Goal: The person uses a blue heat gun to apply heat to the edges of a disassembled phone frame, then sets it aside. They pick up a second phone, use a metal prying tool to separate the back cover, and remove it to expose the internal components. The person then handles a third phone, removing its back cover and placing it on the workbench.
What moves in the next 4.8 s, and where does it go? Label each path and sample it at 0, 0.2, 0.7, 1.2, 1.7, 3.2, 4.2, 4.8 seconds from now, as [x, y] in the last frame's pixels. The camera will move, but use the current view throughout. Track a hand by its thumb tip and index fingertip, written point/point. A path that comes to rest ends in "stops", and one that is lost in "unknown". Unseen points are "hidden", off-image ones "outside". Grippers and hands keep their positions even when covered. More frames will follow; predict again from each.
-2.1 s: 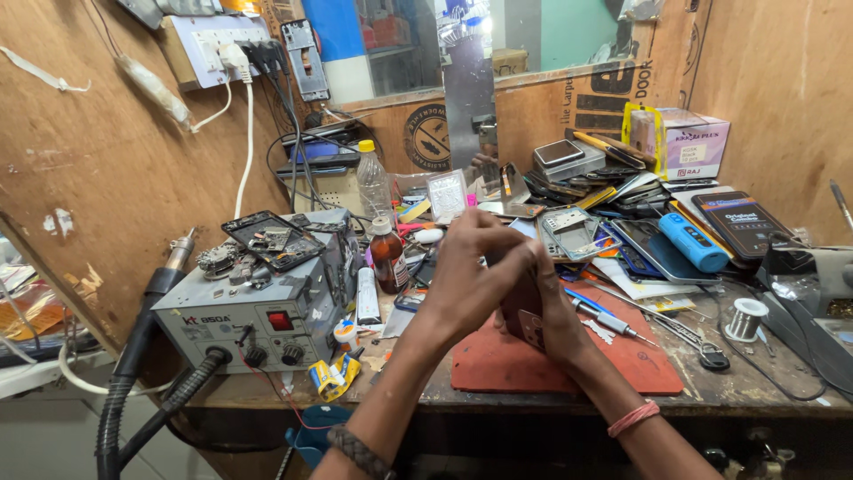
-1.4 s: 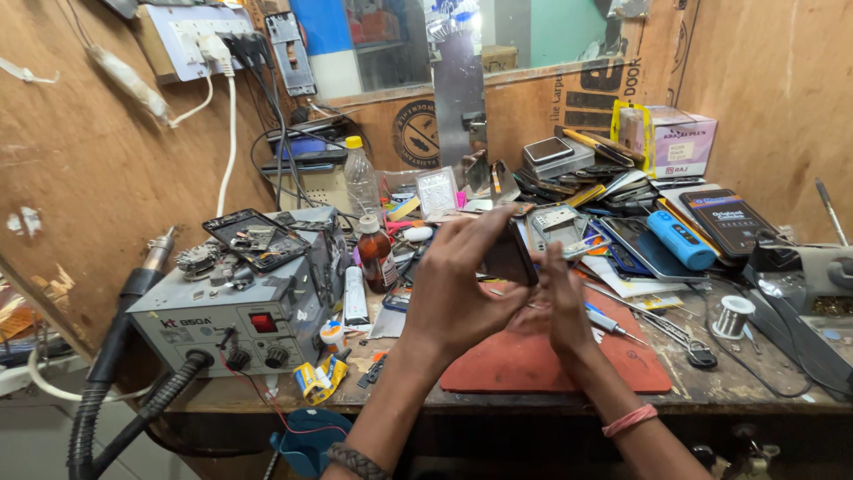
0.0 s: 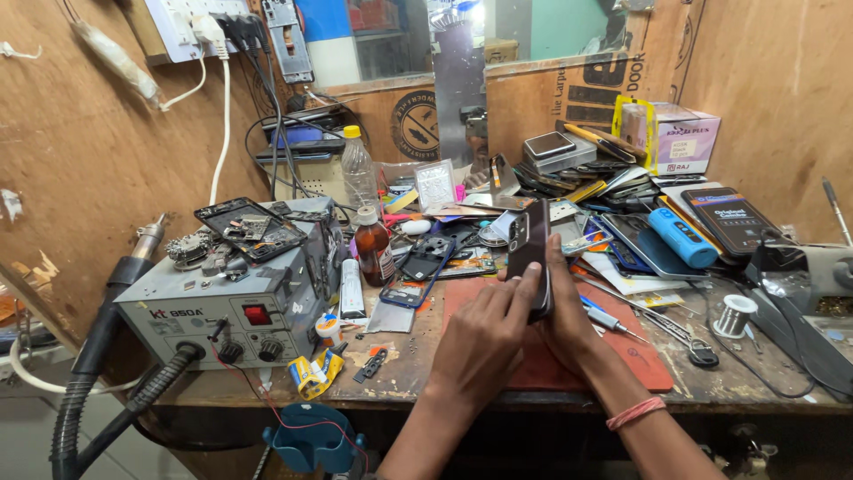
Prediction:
phone body with white battery: [536, 260] [539, 255] [546, 285] [547, 283] [545, 283] [550, 271] [553, 254] [543, 261]
dark phone back cover: [528, 257] [532, 254] [541, 283] [542, 280] [540, 280] [546, 264] [548, 241] [539, 241]
left hand: [512, 317]/[529, 263] [518, 312]/[532, 264] [517, 323]/[531, 285] [537, 319]/[525, 319] [535, 313]/[518, 312] [537, 276]/[524, 280] [543, 263]/[529, 265] [544, 251]/[531, 262]
right hand: [559, 239]/[509, 262] [564, 239]/[514, 254] [581, 241]/[521, 258] [581, 245]/[527, 258] [576, 246]/[525, 263] [573, 248]/[532, 252] [569, 246]/[531, 266] [555, 255]/[537, 256]

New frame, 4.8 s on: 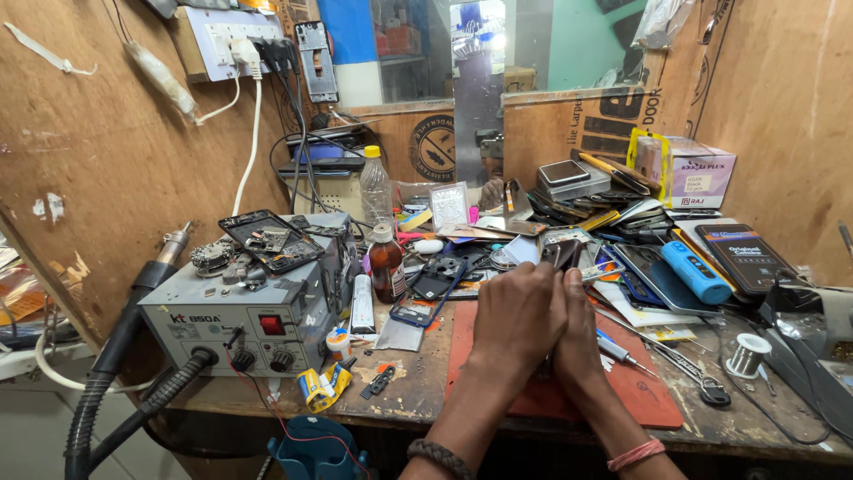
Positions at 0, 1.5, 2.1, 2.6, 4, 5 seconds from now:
phone body with white battery: [558, 287] [525, 306] [550, 299] [547, 304] [537, 312] [533, 314]
dark phone back cover: [556, 267] [518, 309] [544, 300] [542, 305] [518, 319] [506, 317]
left hand: [561, 277]/[547, 287] [507, 275]/[528, 223] [544, 263]/[553, 224] [540, 254]/[552, 227] [537, 256]/[534, 253] [529, 262]/[520, 260]
right hand: [571, 281]/[552, 282] [505, 313]/[554, 234] [542, 298]/[569, 238] [546, 295]/[554, 244] [533, 308]/[527, 265] [534, 305]/[518, 274]

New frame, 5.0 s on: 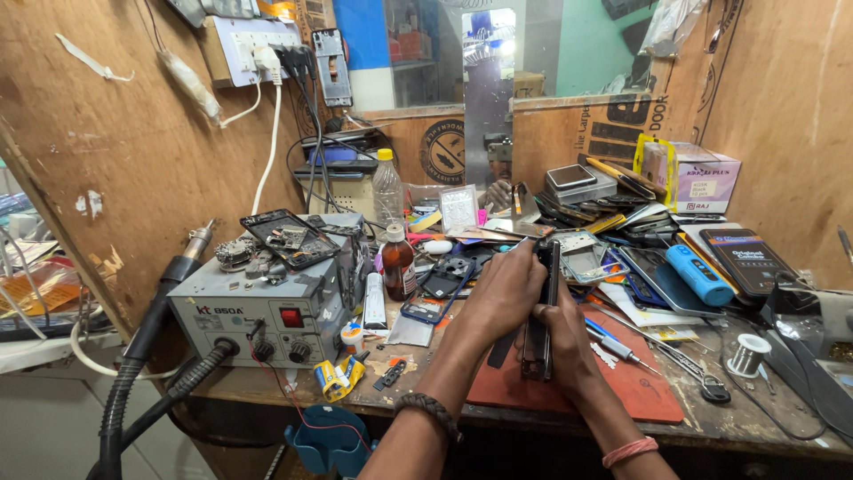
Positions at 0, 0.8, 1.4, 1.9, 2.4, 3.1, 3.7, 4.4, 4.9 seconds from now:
phone body with white battery: [541, 311] [543, 311] [537, 311] [539, 310] [539, 323] [548, 329] [547, 336] [551, 337] [552, 362]
dark phone back cover: [514, 313] [511, 315] [513, 315] [499, 308] [486, 310] [485, 325] [482, 335] [452, 316] [470, 329]
left hand: [537, 261]/[529, 259] [533, 284]/[542, 258] [525, 274]/[523, 268] [510, 269]/[512, 259] [501, 273]/[507, 274] [507, 291]/[507, 290] [501, 298]/[502, 299] [416, 296]/[442, 268] [433, 303]/[479, 289]
right hand: [542, 302]/[527, 272] [542, 301]/[525, 279] [544, 300]/[524, 279] [547, 304]/[525, 291] [549, 292]/[520, 313] [536, 300]/[522, 307] [536, 304]/[518, 312] [556, 309]/[543, 316] [538, 338]/[545, 313]

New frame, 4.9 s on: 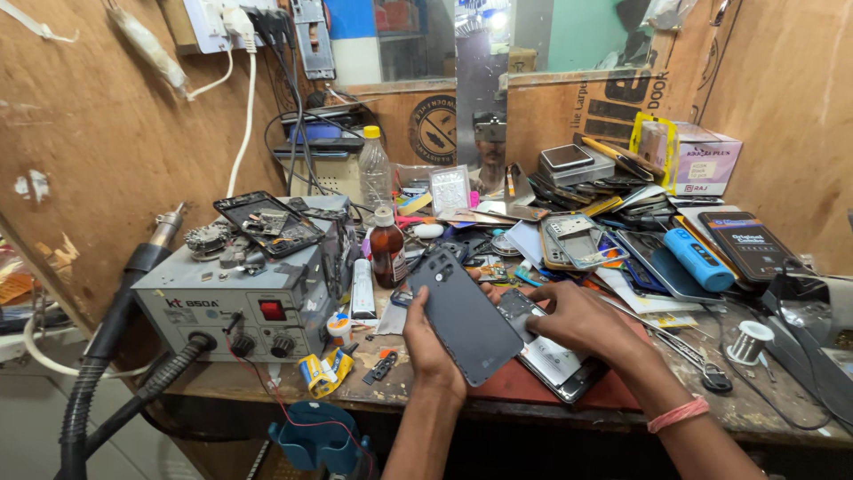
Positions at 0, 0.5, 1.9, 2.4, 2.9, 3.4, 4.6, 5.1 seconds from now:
phone body with white battery: [549, 349] [623, 283] hidden hidden hidden hidden hidden hidden
dark phone back cover: [465, 317] [517, 320] [525, 340] [525, 340] [525, 340] [525, 340] [463, 255] [462, 249]
open phone with yellow-edged battery: hidden hidden hidden outside outside [404, 310] [607, 320] [552, 349]
left hand: [426, 291]/[475, 275] [494, 288]/[480, 282] [337, 468]/[300, 457] [318, 470]/[297, 471] [167, 389]/[286, 457] [351, 419]/[384, 413] [454, 251]/[455, 267] [486, 262]/[467, 253]
right hand: [535, 325]/[541, 299] [615, 266]/[619, 257] [620, 281]/[563, 297] [623, 282]/[565, 297] [612, 287]/[557, 303] [459, 315]/[434, 322] [591, 277]/[583, 276] [537, 376]/[530, 288]

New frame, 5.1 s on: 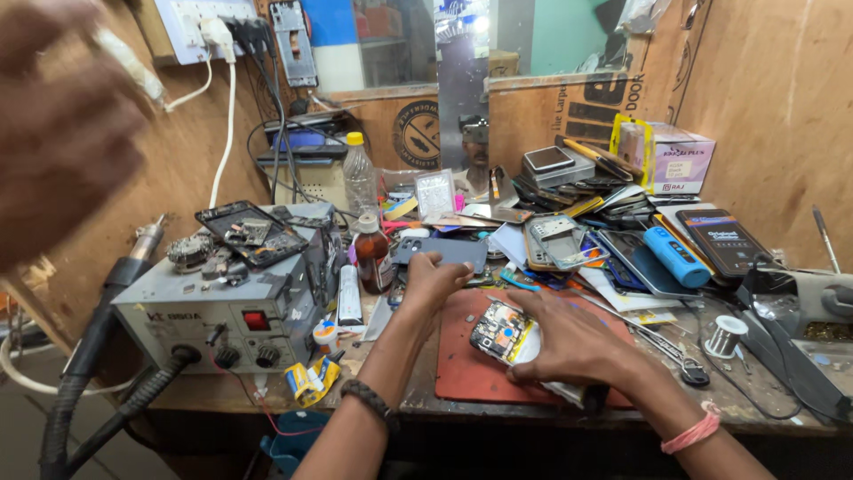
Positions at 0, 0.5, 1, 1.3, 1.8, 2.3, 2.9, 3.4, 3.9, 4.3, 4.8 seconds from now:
open phone with yellow-edged battery: [533, 349] [541, 365] [531, 366] stops
blue phone frame: [413, 280] [413, 280] [413, 280] [413, 280] [413, 280] [413, 280] [413, 280] [413, 280] [413, 280] [418, 281] [419, 230]
silver precision screwdriver: [591, 335] [591, 335] [591, 335] [591, 335] [578, 315] [583, 311] [595, 310] [591, 329] stops
left hand: [466, 265]/[448, 257] [386, 294]/[393, 279] [392, 334]/[397, 321] [372, 328]/[384, 312] [363, 317]/[367, 300] [365, 359]/[360, 348] [364, 365]/[367, 354] [372, 358]/[375, 348] [378, 375]/[381, 367] [413, 307]/[413, 297] [418, 185]/[420, 178]
right hand: [517, 377]/[509, 290] [520, 397]/[499, 332] [525, 305]/[524, 279] [600, 294]/[605, 283] [580, 324]/[586, 310] [585, 319]/[590, 303] [591, 316]/[588, 297] [579, 329]/[587, 317] [578, 327]/[589, 309] stops

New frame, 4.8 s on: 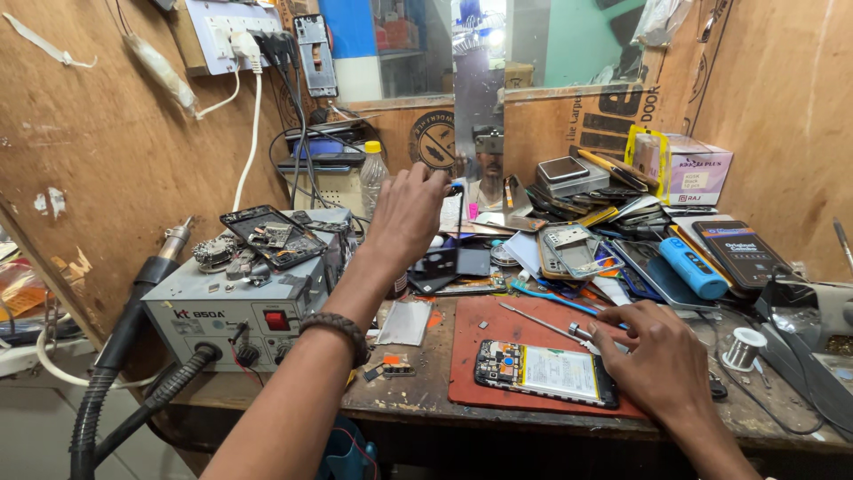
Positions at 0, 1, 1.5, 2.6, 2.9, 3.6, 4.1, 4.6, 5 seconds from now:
open phone with yellow-edged battery: [546, 373] [546, 373] [546, 373] [545, 372] [542, 374] [548, 376] [539, 353] [547, 345] [550, 343]
blue phone frame: [440, 237] [562, 318] [551, 344] [544, 376] [540, 376] [546, 379] [537, 349] [547, 336] [552, 329]
left hand: [441, 193]/[443, 187] [528, 362]/[531, 320] [506, 381]/[515, 314] [487, 381]/[495, 342] [478, 385]/[498, 342] [478, 393]/[490, 350] [479, 352]/[483, 335] [496, 334]/[505, 314] [503, 329]/[508, 313]
right hand: [595, 330]/[607, 316] [598, 312]/[592, 291] [566, 372]/[560, 313] [559, 401]/[562, 346] [552, 400]/[551, 345] [580, 423]/[547, 368] [569, 374]/[549, 340] [573, 359]/[559, 328] [577, 353]/[570, 324]

